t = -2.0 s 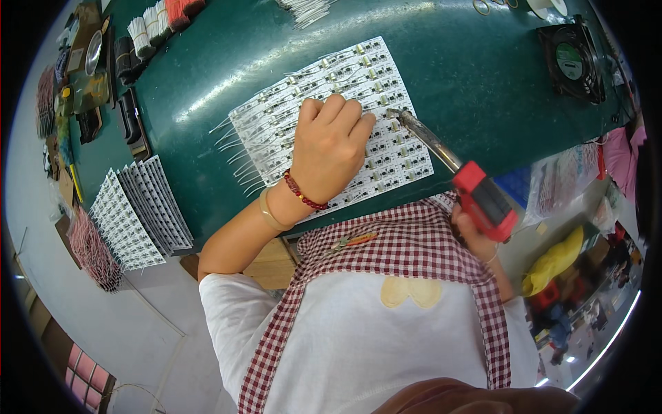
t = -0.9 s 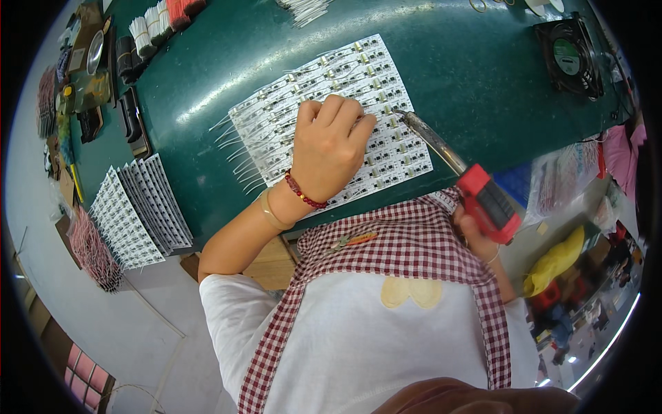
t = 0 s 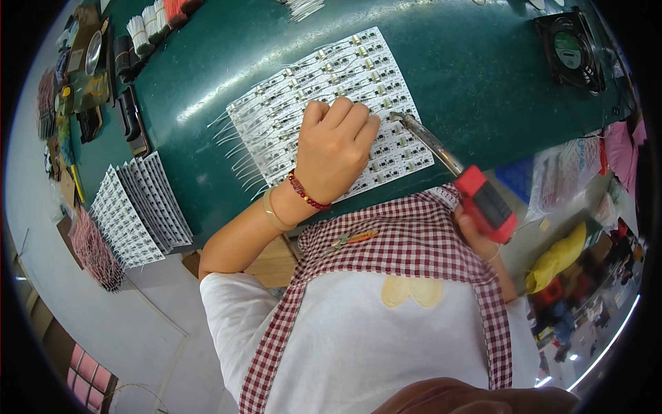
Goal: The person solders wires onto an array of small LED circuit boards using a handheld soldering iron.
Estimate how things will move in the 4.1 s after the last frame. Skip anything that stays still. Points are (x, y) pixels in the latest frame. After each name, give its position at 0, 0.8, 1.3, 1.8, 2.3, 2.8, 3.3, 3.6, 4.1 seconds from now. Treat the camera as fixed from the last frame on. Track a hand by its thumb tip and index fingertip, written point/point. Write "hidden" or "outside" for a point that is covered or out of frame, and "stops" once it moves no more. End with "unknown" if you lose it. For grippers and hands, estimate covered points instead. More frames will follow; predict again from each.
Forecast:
red soldering gun: (473, 184) (463, 184) (478, 189) (467, 191) (467, 190) (474, 190) (466, 192) (472, 194) (510, 174)
left hand: (363, 130)/(377, 120) (366, 133)/(379, 125) (364, 134)/(379, 124) (367, 140)/(382, 132) (368, 139)/(381, 131) (367, 138)/(379, 133) (375, 137)/(379, 136) (375, 139)/(380, 136) (375, 180)/(385, 166)
right hand: (453, 218)/(456, 205) (450, 219)/(454, 208) (456, 221)/(459, 210) (452, 223)/(455, 211) (452, 224)/(457, 209) (457, 223)/(460, 210) (451, 224)/(457, 209) (453, 226)/(459, 212) (493, 207)/(486, 179)

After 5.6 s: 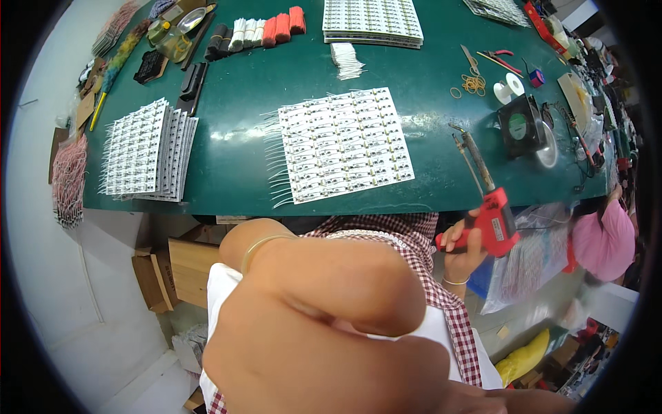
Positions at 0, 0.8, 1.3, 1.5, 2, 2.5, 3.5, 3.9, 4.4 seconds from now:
red soldering gun: (493, 205) (493, 227) (495, 225) (495, 224) (507, 227) (511, 225) (502, 180) (501, 180) (505, 188)
left hand: (482, 373)/(459, 338) (441, 386)/(460, 392) (367, 168)/(378, 182) (409, 241)/(414, 235) (498, 365)/(514, 350) (520, 364)/(528, 340) (351, 74)/(344, 73) (351, 73)/(347, 71) (352, 68)/(351, 67)
right hand: (478, 229)/(474, 209) (478, 250)/(476, 231) unknown

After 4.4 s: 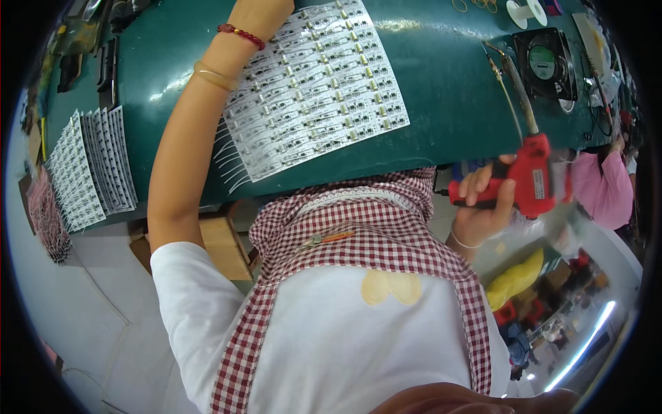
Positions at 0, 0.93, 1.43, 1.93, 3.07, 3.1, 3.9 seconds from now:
red soldering gun: (532, 153) (526, 152) (464, 100) (472, 117) (407, 119) (409, 119) (405, 98)
small bunch of short white wires: hidden outside (352, 50) (403, 152) hidden hidden (315, 150)
left hand: outside outside (368, 110)/(380, 108) (399, 148)/(406, 146) (363, 146)/(362, 144) (363, 144)/(361, 143) (316, 146)/(313, 146)
right hand: (515, 183)/(504, 154) (509, 181)/(498, 154) (427, 149)/(426, 122) (433, 159)/(428, 153) (391, 164)/(412, 128) (392, 164)/(413, 128) (381, 147)/(392, 109)

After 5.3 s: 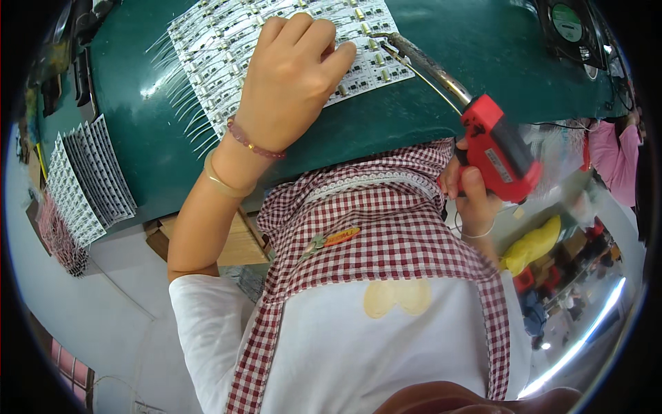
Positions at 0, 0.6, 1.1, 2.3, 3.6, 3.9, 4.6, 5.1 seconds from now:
red soldering gun: (482, 124) (470, 136) (472, 143) (474, 146) (474, 157) (465, 156) stops
left hand: (325, 59)/(354, 48) (328, 61)/(356, 50) (333, 60)/(351, 49) (327, 65)/(353, 52) (337, 76)/(364, 63) (340, 83)/(360, 69) (340, 79)/(362, 69) (344, 81)/(365, 71)
right hand: (470, 171)/(460, 140) (445, 177)/(445, 161) (446, 183)/(443, 176) (442, 184)/(441, 171) (446, 192)/(445, 185) (440, 195)/(440, 183) stops

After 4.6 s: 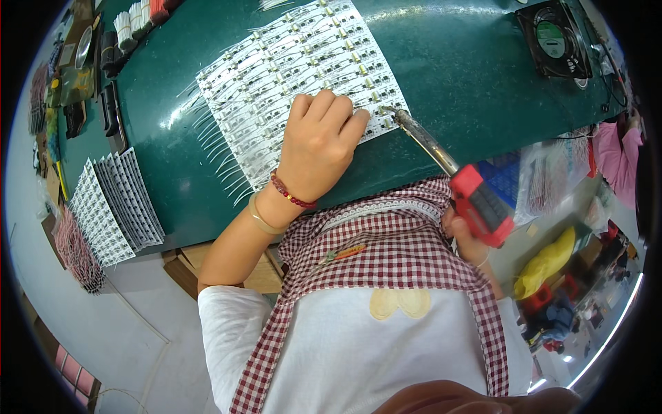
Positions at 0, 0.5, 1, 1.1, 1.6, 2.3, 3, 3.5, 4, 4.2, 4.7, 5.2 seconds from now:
red soldering gun: (467, 185) (466, 182) (466, 191) (465, 192) (466, 191) (470, 192) (462, 195) (466, 196) (460, 199) (463, 201) (457, 199) (489, 193)
left hand: (349, 124)/(366, 115) (352, 126)/(368, 116) (349, 125)/(365, 117) (349, 124)/(364, 116) (353, 125)/(364, 120) (357, 127)/(366, 120) (354, 140)/(365, 129) (358, 134)/(371, 129) (360, 137)/(372, 133) (360, 138)/(373, 133) (360, 140)/(372, 133) (360, 139)/(366, 135)
right hand: (444, 220)/(444, 204) (442, 220)/(443, 208) (444, 226)/(444, 223) (442, 227)/(443, 223) (441, 225)/(442, 220) (444, 226)/(445, 219) (439, 228)/(441, 218) (443, 229)/(444, 220) (441, 232)/(443, 224) (442, 231)/(445, 222) (439, 230)/(443, 220) (469, 226)/(464, 198)

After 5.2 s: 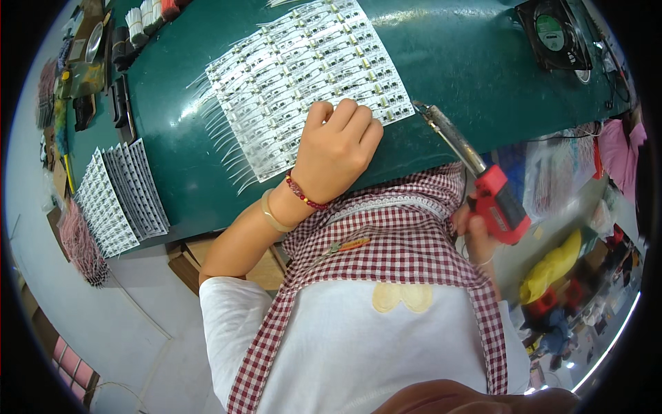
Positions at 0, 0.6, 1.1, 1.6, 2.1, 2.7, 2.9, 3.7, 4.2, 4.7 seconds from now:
red soldering gun: (491, 185) (520, 157) (533, 146) (546, 139) (557, 138) (554, 125) (550, 117) (580, 148) (518, 88) (490, 70)
white LED board panel with soldered wires: (308, 84) (308, 84) (299, 88) (312, 158) (45, 262) (104, 214) stops
white LED board panel without wires: hidden outside outside outside outside outside outside outside (391, 98) (398, 92)
left hand: (364, 131)/(369, 127) (288, 15)/(280, 11) (355, 158)/(347, 120) (319, 198)/(333, 193) (46, 257)/(36, 258) (123, 234)/(112, 228) (101, 234)/(86, 223) outside (347, 154)/(338, 143) (290, 6)/outside
right hand: (473, 218)/(467, 191) (503, 190)/(499, 162) (521, 176)/(514, 153) (532, 170)/(525, 144) (539, 167)/(530, 137) (536, 156)/(526, 128) (534, 149)/(524, 120) (565, 174)/(556, 147) (520, 127)/(493, 98) (496, 102)/(469, 88)

